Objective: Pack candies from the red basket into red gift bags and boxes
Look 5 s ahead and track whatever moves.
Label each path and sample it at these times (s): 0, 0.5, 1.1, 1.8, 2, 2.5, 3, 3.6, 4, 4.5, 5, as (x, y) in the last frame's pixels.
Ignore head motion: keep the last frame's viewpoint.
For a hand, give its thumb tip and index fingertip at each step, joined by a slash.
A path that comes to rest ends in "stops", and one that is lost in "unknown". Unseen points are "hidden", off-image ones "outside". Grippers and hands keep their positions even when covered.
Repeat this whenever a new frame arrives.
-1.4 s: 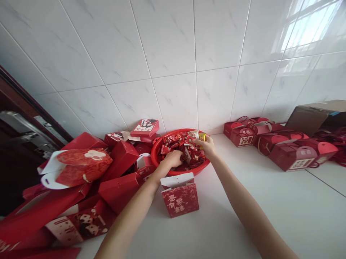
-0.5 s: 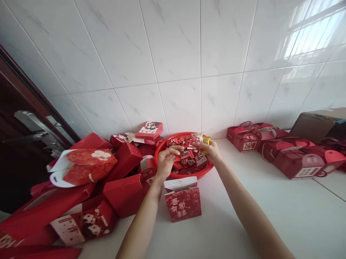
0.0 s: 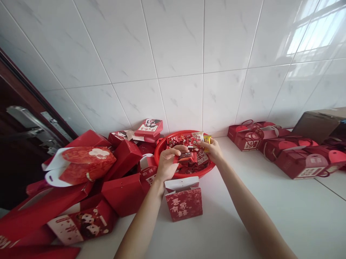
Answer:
red floral gift bag with Chinese characters: (184, 201) (184, 201) (184, 201) (185, 200) (186, 196) stops
bunch of yellow, white and red snack packets: (201, 139) (201, 138) (195, 142) (202, 152) (201, 157) (193, 167) (188, 170) (189, 171) (191, 171) (194, 162) (184, 164)
handful of small red wrapped candies: (183, 153) (175, 147) (169, 147) hidden hidden hidden hidden hidden hidden hidden hidden
left hand: (180, 155)/(179, 157) (178, 148)/(175, 148) (174, 143)/(171, 144) (181, 181)/(179, 191) (184, 176)/(184, 173) (185, 190)/(189, 171) (185, 191)/(186, 171) (185, 190)/(187, 169) (185, 188)/(188, 169) stops
right hand: (196, 142)/(199, 140) (196, 141)/(198, 139) (192, 146)/(195, 144) (201, 164)/(196, 152) (202, 169)/(195, 157) (195, 180)/(191, 168) (191, 178)/(188, 171) (196, 175)/(190, 172) (196, 176)/(191, 173) (188, 173)/(191, 169) (184, 170)/(185, 166)

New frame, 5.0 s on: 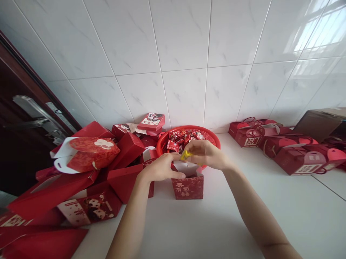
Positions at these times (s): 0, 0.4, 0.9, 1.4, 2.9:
red floral gift bag with Chinese characters: (188, 185) (188, 186) (188, 185) (187, 176) (190, 169)
bunch of yellow, white and red snack packets: (187, 155) (188, 166) hidden hidden hidden
left hand: (186, 176)/(188, 162) (186, 178)/(187, 162) (185, 174)/(189, 163) (180, 158)/(184, 146) (179, 147)/(179, 140)
right hand: (186, 160)/(187, 157) (186, 167)/(182, 161) (190, 162)/(188, 161) (192, 156)/(191, 145) (195, 140)/(200, 150)

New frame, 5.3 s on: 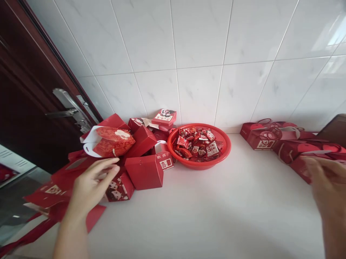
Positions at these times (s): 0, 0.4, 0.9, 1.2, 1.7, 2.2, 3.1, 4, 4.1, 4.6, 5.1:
plain red gift bag with oval window: (145, 172) (145, 172) (186, 188) (187, 203) (190, 189) (197, 192) stops
bunch of red and gold snack packets: hidden hidden hidden hidden hidden hidden hidden (202, 137) (202, 138) (204, 139) (212, 136)
left hand: (119, 167)/(118, 160) (148, 159)/(146, 161) (171, 178)/(177, 182) (185, 167)/(193, 171) (185, 167)/(189, 171) (192, 166)/(198, 163) (197, 151)/(197, 147) (200, 133)/(199, 139) (200, 132)/(201, 140) (202, 141)/(201, 133) (192, 140)/(196, 136)
right hand: (291, 154)/(293, 157) (228, 168)/(228, 174) (208, 174)/(206, 169) (199, 177)/(198, 172) (200, 168)/(204, 178) (208, 145)/(207, 146) (207, 151)/(206, 149) (203, 140)/(205, 141) (203, 141)/(205, 140) (205, 139)/(203, 137) (209, 133)/(210, 136)

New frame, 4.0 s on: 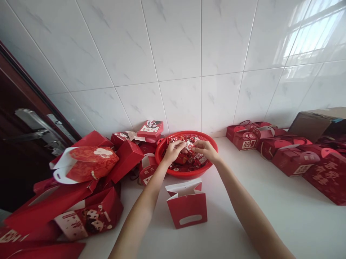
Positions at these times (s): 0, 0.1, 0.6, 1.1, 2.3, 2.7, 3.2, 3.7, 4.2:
bunch of red and gold snack packets: (190, 146) (190, 146) (192, 147) (199, 143) (190, 147) (197, 137) (199, 137) stops
handful of small red and orange candies: hidden hidden hidden (183, 145) (179, 147) (169, 143) (182, 146) (179, 140) (179, 140)
left hand: (187, 142)/(187, 148) (187, 141)/(189, 149) (190, 150)/(189, 141) (181, 150)/(185, 145) (186, 146)/(185, 141) (170, 142)/(173, 139) (186, 152)/(187, 142) (179, 142)/(177, 134) (176, 141)/(180, 138)
right hand: (190, 149)/(193, 149) (191, 149)/(192, 148) (192, 148)/(191, 146) (196, 141)/(198, 143) (189, 152)/(190, 150) (197, 140)/(201, 141) (197, 140)/(199, 139) stops

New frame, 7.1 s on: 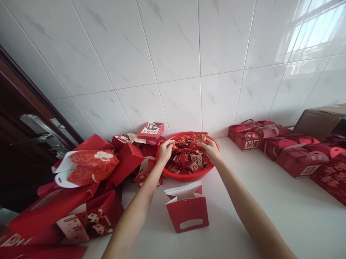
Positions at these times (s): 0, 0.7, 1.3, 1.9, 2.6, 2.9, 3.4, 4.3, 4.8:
bunch of red and gold snack packets: (200, 140) (199, 140) (198, 141) (197, 141) (194, 143) (192, 143) (192, 144) (189, 149) (208, 143)
handful of small red and orange candies: (174, 146) (174, 146) (178, 156) (180, 159) (171, 149) (177, 153) (177, 153) (166, 154) hidden
left hand: (171, 145)/(176, 143) (172, 149)/(177, 145) (177, 163)/(182, 156) (183, 166)/(185, 160) (177, 147)/(178, 143) (185, 150)/(184, 146) (180, 145)/(183, 144) (171, 144)/(171, 154) (204, 176)/(200, 177)
right hand: (197, 143)/(197, 141) (196, 143)/(196, 141) (195, 143)/(196, 141) (195, 144)/(196, 142) (190, 147)/(191, 144) (185, 149)/(187, 146) (181, 148)/(182, 147) (185, 157)/(184, 144) (205, 151)/(204, 139)

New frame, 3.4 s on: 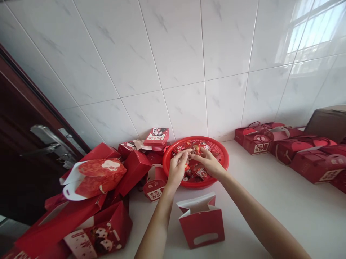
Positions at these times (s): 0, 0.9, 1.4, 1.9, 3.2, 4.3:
plain red gift bag with oval window: (202, 225) (202, 225) (202, 225) (203, 222) (198, 204) (198, 204)
bunch of red and gold snack packets: (201, 150) (200, 156) (222, 150) (225, 149) (197, 162) (196, 171)
handful of small red and orange candies: (186, 160) (177, 162) hidden hidden hidden hidden
left hand: (189, 151)/(192, 150) (182, 151)/(181, 162) (220, 186)/(214, 187) (204, 202)/(204, 195) (194, 191)/(197, 178) (195, 195)/(193, 184)
right hand: (191, 154)/(191, 153) (198, 166)/(194, 151) (220, 159)/(217, 146) (222, 159)/(220, 145) (194, 170)/(201, 164) (198, 173)/(197, 165)

